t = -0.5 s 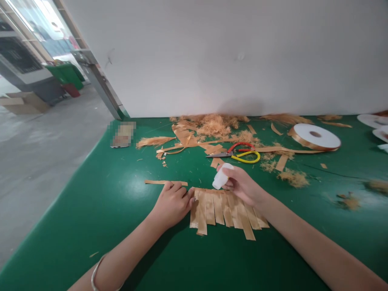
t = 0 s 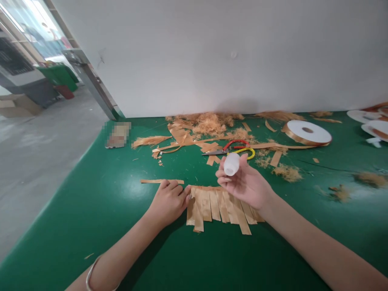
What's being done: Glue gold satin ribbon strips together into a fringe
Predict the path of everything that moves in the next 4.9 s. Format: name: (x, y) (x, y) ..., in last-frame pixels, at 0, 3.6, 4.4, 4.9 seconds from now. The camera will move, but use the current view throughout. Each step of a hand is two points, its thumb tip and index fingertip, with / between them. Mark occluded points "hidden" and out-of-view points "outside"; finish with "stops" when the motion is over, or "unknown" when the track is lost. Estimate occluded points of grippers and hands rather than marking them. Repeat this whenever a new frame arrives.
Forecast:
white glue bottle with yellow label: (232, 165) hidden (209, 175) (211, 163)
left hand: (190, 193)/(189, 188) (225, 174)/(227, 179) (217, 183)/(212, 185) (221, 164)/(218, 168)
right hand: (236, 156)/(228, 158) (188, 162)/(180, 166) (183, 156)/(177, 149) (179, 164)/(174, 153)

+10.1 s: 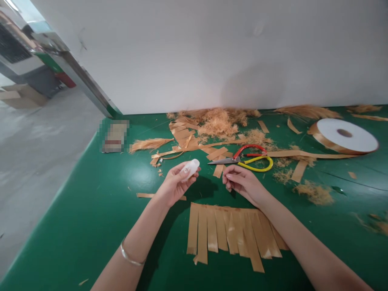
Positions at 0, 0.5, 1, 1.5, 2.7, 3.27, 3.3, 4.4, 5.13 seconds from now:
white glue bottle with yellow label: (190, 169) (197, 175) (208, 186) (212, 197) (221, 211) (242, 189) (246, 187) (226, 197) (222, 206)
left hand: (191, 169)/(193, 163) (199, 178)/(205, 173) (215, 185)/(214, 177) (234, 204)/(222, 185) (236, 211)/(240, 211) (237, 215)/(242, 215) (237, 217)/(243, 218) (234, 223)/(224, 188) (223, 214)/(231, 198)
right hand: (226, 174)/(226, 175) (225, 175)/(226, 176) (208, 202)/(201, 190) (212, 206)/(208, 206) (235, 216)/(229, 216) (238, 196)/(240, 187) (241, 193)/(245, 184) (224, 205)/(218, 189) (228, 213)/(221, 208)

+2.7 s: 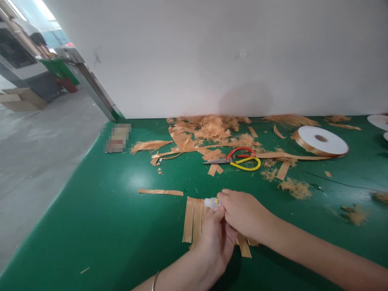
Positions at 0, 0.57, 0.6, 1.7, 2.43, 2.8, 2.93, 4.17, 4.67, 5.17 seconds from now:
white glue bottle with yellow label: (214, 203) (231, 181) (234, 179) (218, 189) (215, 196) (225, 188) (244, 180) (341, 173) stops
left hand: (227, 201)/(229, 200) (226, 200)/(231, 203) (226, 202)/(231, 205) (224, 209)/(216, 180) (215, 204)/(222, 189) (217, 209)/(213, 178) (213, 201)/(209, 178) (193, 182)/(187, 189) (186, 182)/(182, 205) (185, 190)/(181, 203)
right hand: (226, 207)/(221, 208) (227, 186)/(230, 180) (229, 183)/(234, 177) (216, 196)/(211, 183) (220, 203)/(214, 200) (222, 191)/(223, 177) (243, 175)/(242, 170) unknown

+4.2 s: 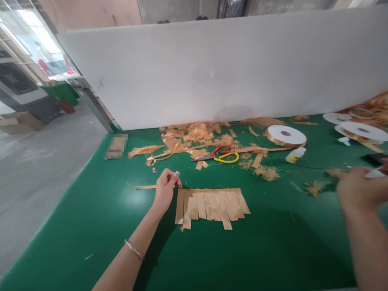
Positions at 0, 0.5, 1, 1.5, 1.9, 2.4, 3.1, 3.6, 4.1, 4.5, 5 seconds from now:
white glue bottle with yellow label: (376, 174) (376, 174) (315, 157) (187, 178) (176, 177) (178, 179) (179, 182) (182, 182) (186, 183) (187, 184) (189, 185)
left hand: (179, 171)/(176, 179) (174, 173)/(172, 192) (174, 181)/(172, 193) (177, 198)/(179, 197) (180, 201)/(180, 195) (181, 200)/(181, 193) (178, 198)/(180, 194) stops

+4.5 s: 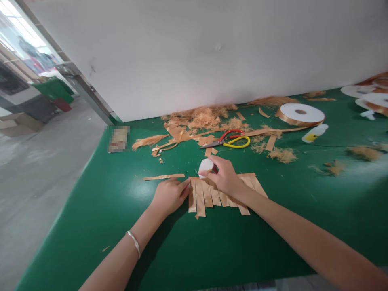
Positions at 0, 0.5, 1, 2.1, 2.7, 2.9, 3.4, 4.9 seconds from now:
white glue bottle with yellow label: (206, 168) (208, 168) (209, 167) (198, 166) (196, 168) (196, 167) (196, 168) (275, 144)
left hand: (188, 186)/(188, 182) (188, 186)/(188, 183) (188, 186)/(189, 183) (189, 187)/(187, 186) (189, 187)/(185, 187) (189, 186)/(186, 187) (188, 186)/(185, 187) (167, 173)/(164, 173)
right hand: (199, 171)/(209, 172) (202, 170)/(211, 171) (203, 171)/(212, 170) (192, 169)/(200, 167) (190, 171)/(198, 171) (190, 171)/(200, 170) (191, 170)/(200, 170) (271, 154)/(280, 145)

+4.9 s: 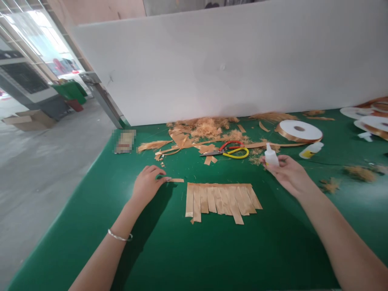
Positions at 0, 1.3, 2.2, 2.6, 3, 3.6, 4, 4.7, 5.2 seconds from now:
short gold ribbon strip: hidden hidden (195, 197) (196, 199) (194, 198) (195, 202) (196, 204) stops
left hand: (168, 177)/(165, 176) (206, 143)/(202, 143) (196, 195)/(196, 188) (197, 189)/(183, 176) (197, 200)/(188, 182) (192, 197)/(188, 191) (189, 196)/(189, 197) (191, 196)/(190, 196) (189, 194)/(188, 193)
right hand: (268, 166)/(277, 159) (256, 164)/(262, 157) (213, 195)/(210, 186) (199, 202)/(201, 205) (194, 188)/(196, 191) (190, 183)/(195, 187) (190, 182)/(196, 185) (190, 182)/(195, 185) (191, 178)/(194, 173)

